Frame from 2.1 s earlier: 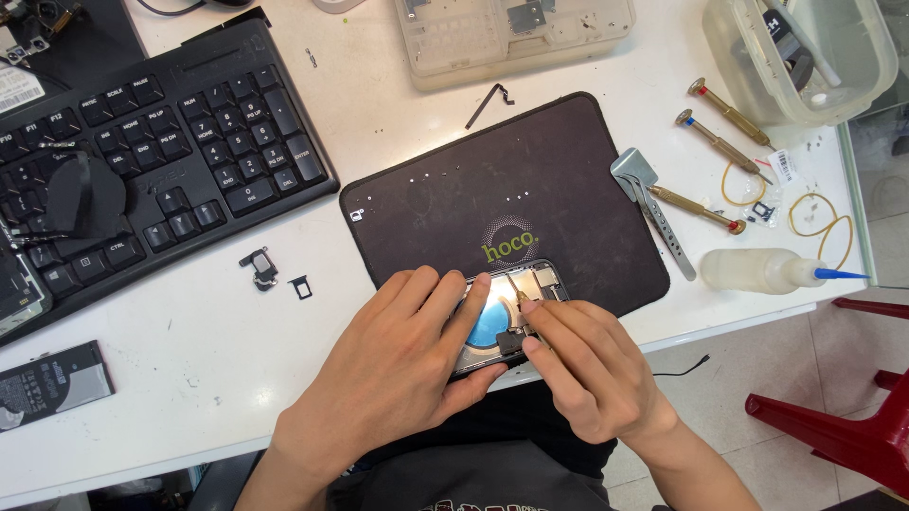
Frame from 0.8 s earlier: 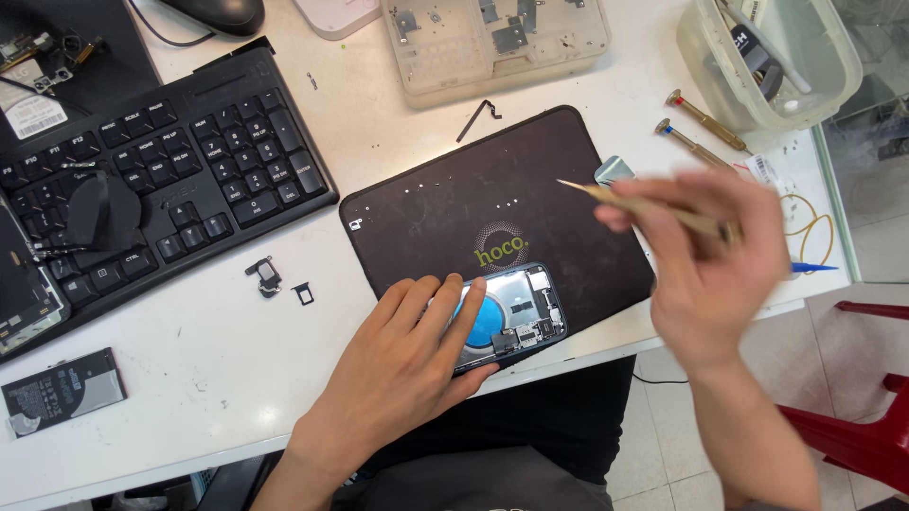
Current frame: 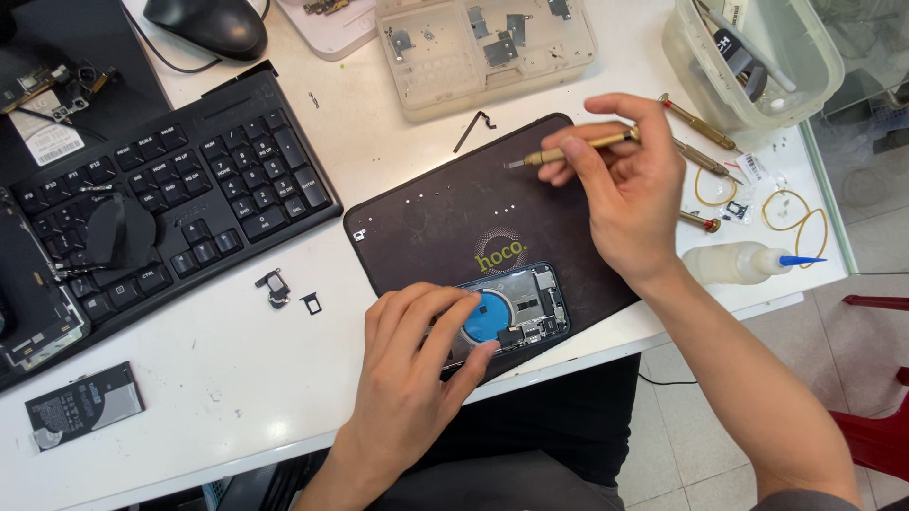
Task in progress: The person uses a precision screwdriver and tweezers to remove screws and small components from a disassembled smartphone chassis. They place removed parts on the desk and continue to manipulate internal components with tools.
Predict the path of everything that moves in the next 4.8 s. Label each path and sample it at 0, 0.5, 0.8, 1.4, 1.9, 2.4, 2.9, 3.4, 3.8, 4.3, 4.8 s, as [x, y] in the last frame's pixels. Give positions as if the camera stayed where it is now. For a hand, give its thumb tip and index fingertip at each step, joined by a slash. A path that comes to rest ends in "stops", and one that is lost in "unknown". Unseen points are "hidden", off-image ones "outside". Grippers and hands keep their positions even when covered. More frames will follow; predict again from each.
brass precision screwdriver: [575, 148] [570, 276] [560, 277] [557, 276] [557, 276] [557, 280] [522, 334] [505, 334] [505, 331] [499, 326] [504, 343]
left hand: [493, 349]/[472, 299] [496, 319]/[483, 308] [495, 319]/[486, 309] [492, 320]/[485, 311] [493, 323]/[486, 313] [495, 322]/[486, 308] [478, 374]/[442, 283] [484, 372]/[441, 286] [484, 373]/[441, 287] stops
right hand: [572, 140]/[590, 107] [576, 262]/[583, 226] [570, 261]/[573, 228] [566, 264]/[568, 231] [567, 263]/[567, 231] [567, 268]/[570, 234] [531, 355]/[541, 350] [512, 351]/[511, 348] [509, 358]/[506, 346] [488, 348]/[496, 331] [482, 361]/[484, 334]

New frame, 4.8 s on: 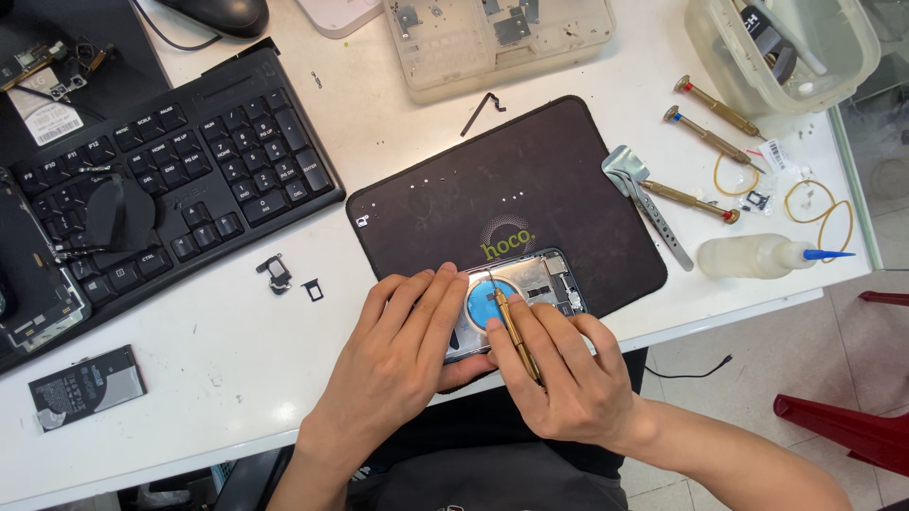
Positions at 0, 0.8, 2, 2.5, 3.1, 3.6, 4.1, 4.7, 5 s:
smartphone chassis: [496, 308] [496, 306] [495, 303] [500, 310] [504, 312] [515, 307] [503, 313] [513, 340] [514, 366]
brass precision screwdriver: [514, 331] [504, 314] [504, 308] [757, 321] [790, 202] stops
left hand: [491, 360]/[455, 280] [488, 360]/[456, 282] [488, 360]/[454, 282] [495, 360]/[461, 275] [501, 362]/[466, 273] [508, 361]/[474, 279] [500, 374]/[458, 283] [518, 402]/[456, 326] [523, 428]/[441, 405]
right hand: [491, 350]/[494, 322] [493, 353]/[487, 322] [499, 347]/[491, 321] [754, 321]/[760, 312] [801, 220]/[790, 207] [701, 303]/[702, 288] [629, 241]/[629, 216] [619, 233]/[622, 205] [556, 353]/[545, 287]

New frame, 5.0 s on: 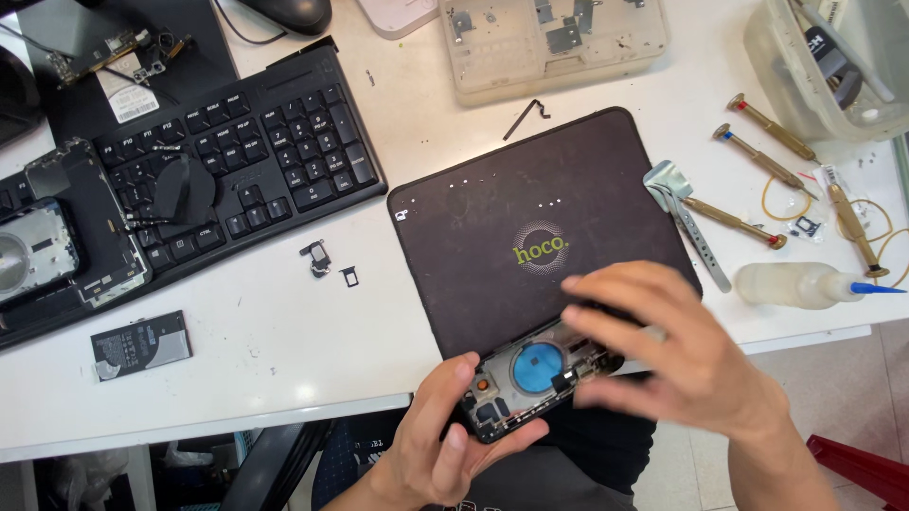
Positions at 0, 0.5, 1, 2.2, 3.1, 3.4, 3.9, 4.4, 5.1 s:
smartphone chassis: [541, 370] [536, 321] [522, 306] stops
curved metal tweezers: [696, 238] [696, 238] [696, 233] [564, 337] [563, 332] [564, 339] [564, 342] [563, 341] [575, 331]
clear plastic film: hidden hidden hidden hidden hidden hidden hidden [508, 324] [515, 306]
left hand: [543, 433]/[467, 401] [523, 385]/[488, 275] [527, 366]/[476, 271] [527, 366]/[480, 280] [527, 369]/[473, 277] stops
right hand: [583, 362]/[579, 296] [569, 373]/[546, 276] [684, 246]/[701, 220] [577, 368]/[556, 337] [568, 355]/[550, 330] [577, 369]/[557, 337] [565, 362]/[548, 340] [570, 354]/[548, 338] [590, 346]/[563, 321]

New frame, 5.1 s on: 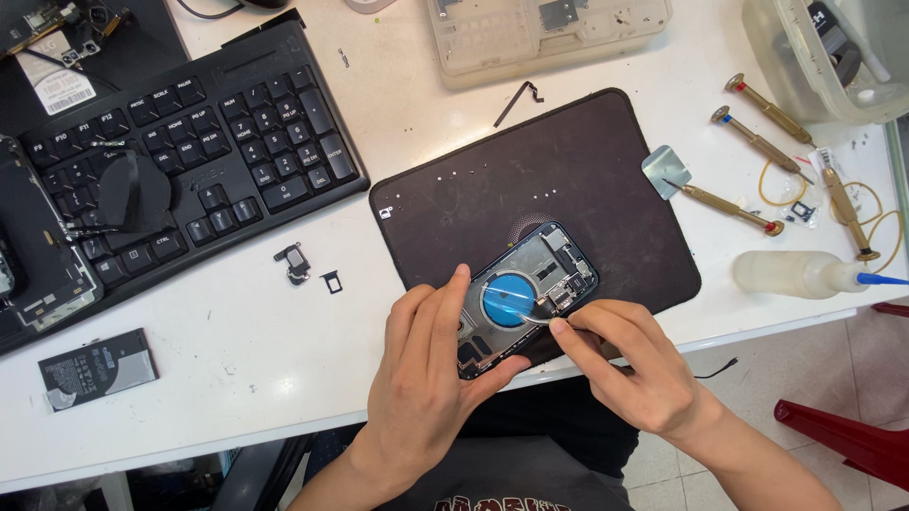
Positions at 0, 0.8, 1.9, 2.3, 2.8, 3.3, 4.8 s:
curved metal tweezers: [574, 328] [599, 303] [656, 285] [614, 378] [644, 330] [553, 274] [553, 271]
clear plastic film: [508, 301] [527, 281] [588, 251] [543, 368] [198, 332] hidden hidden
left hand: [525, 371]/[462, 276] [527, 370]/[459, 275] [521, 371]/[460, 275] [523, 433]/[485, 330] [212, 347]/[175, 316] [513, 362]/[464, 262] [508, 362]/[466, 255]
right hand: [586, 340]/[561, 318] [598, 306]/[588, 293] [643, 291]/[648, 276] [615, 393]/[609, 365] [623, 330]/[625, 302] [558, 283]/[546, 257] [550, 275]/[542, 255]

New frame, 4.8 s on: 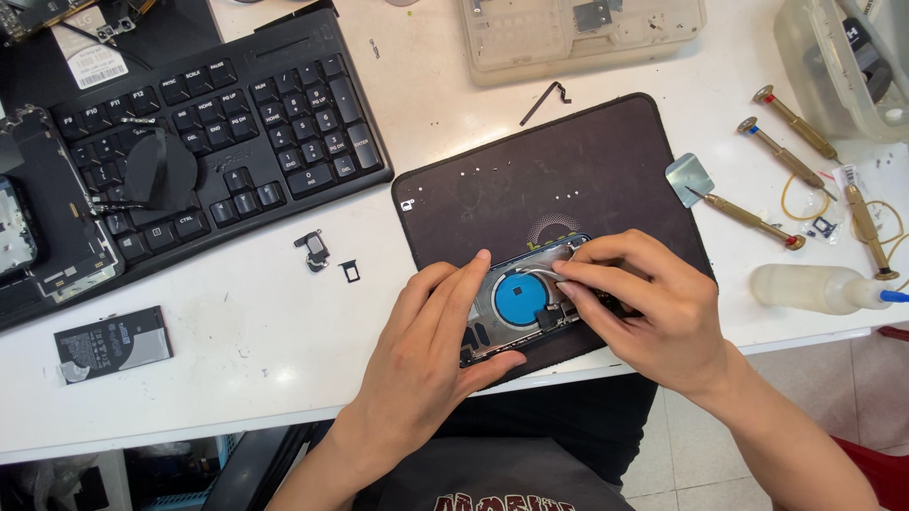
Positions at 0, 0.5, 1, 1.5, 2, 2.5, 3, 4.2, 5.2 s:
smartphone chassis: [523, 299] [519, 306] [517, 320] [515, 320] [526, 313] [520, 309] [515, 303] [511, 304] [508, 309]
curved metal tweezers: [571, 281] [617, 313] [663, 308] [654, 282] [633, 287] [614, 329] [584, 318] [576, 313] [560, 324]
left hand: [519, 370]/[485, 260] [508, 370]/[488, 269] [495, 378]/[489, 275] [487, 373]/[501, 273] [466, 339]/[550, 255] [472, 311]/[571, 256] [472, 354]/[539, 274] [471, 358]/[541, 276] [472, 362]/[536, 283]
right hand: [567, 284]/[561, 264] [608, 321]/[611, 287] [655, 296]/[655, 272] [634, 278]/[638, 255] [601, 290]/[598, 264] [591, 345]/[580, 312] [580, 326]/[567, 300] [575, 329]/[561, 295] [572, 341]/[551, 303]

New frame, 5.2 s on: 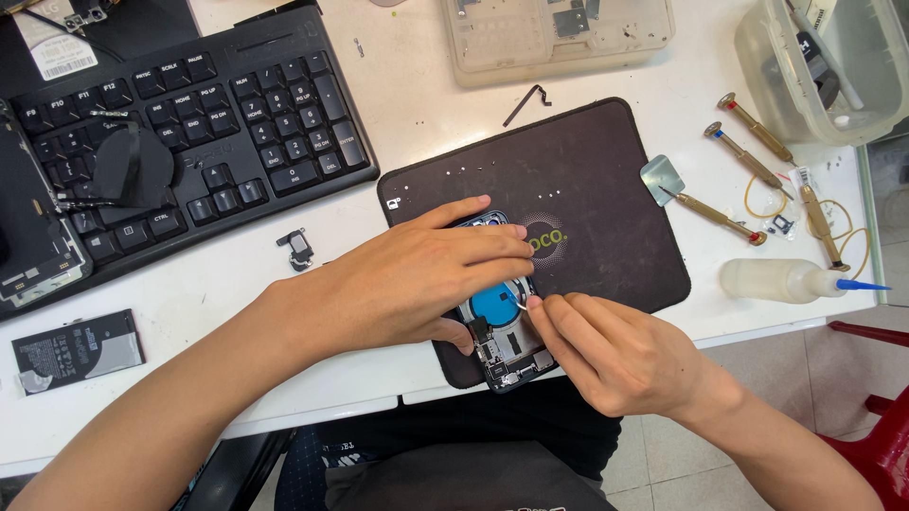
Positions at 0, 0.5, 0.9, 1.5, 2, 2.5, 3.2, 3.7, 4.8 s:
curved metal tweezers: [547, 315] [542, 319] [544, 317] [586, 316] [683, 399] [672, 339] [632, 265] [631, 265] [627, 256]
round blue film: [496, 302] [487, 301] [485, 303] [503, 302] [596, 376] [356, 347] [240, 356] stops
black charging coil with flex cable: [134, 166] [134, 166] [134, 166] [134, 166] [134, 166] [134, 166] [134, 166] [119, 177] [104, 178]
left hand: [462, 356]/[523, 276] [463, 353]/[544, 245] [463, 356]/[542, 245] [458, 354]/[545, 245] [587, 415]/[575, 322] [378, 378]/[373, 365] [65, 262]/[34, 218] [66, 234]/[50, 222] [63, 271]/[36, 245]
right hand: [558, 332]/[539, 295] [542, 336]/[529, 303] [540, 326]/[528, 299] [573, 315]/[570, 295] [654, 386]/[662, 373] [653, 334]/[654, 317] [619, 260]/[624, 251] [617, 261]/[620, 251] [613, 252]/[614, 242]

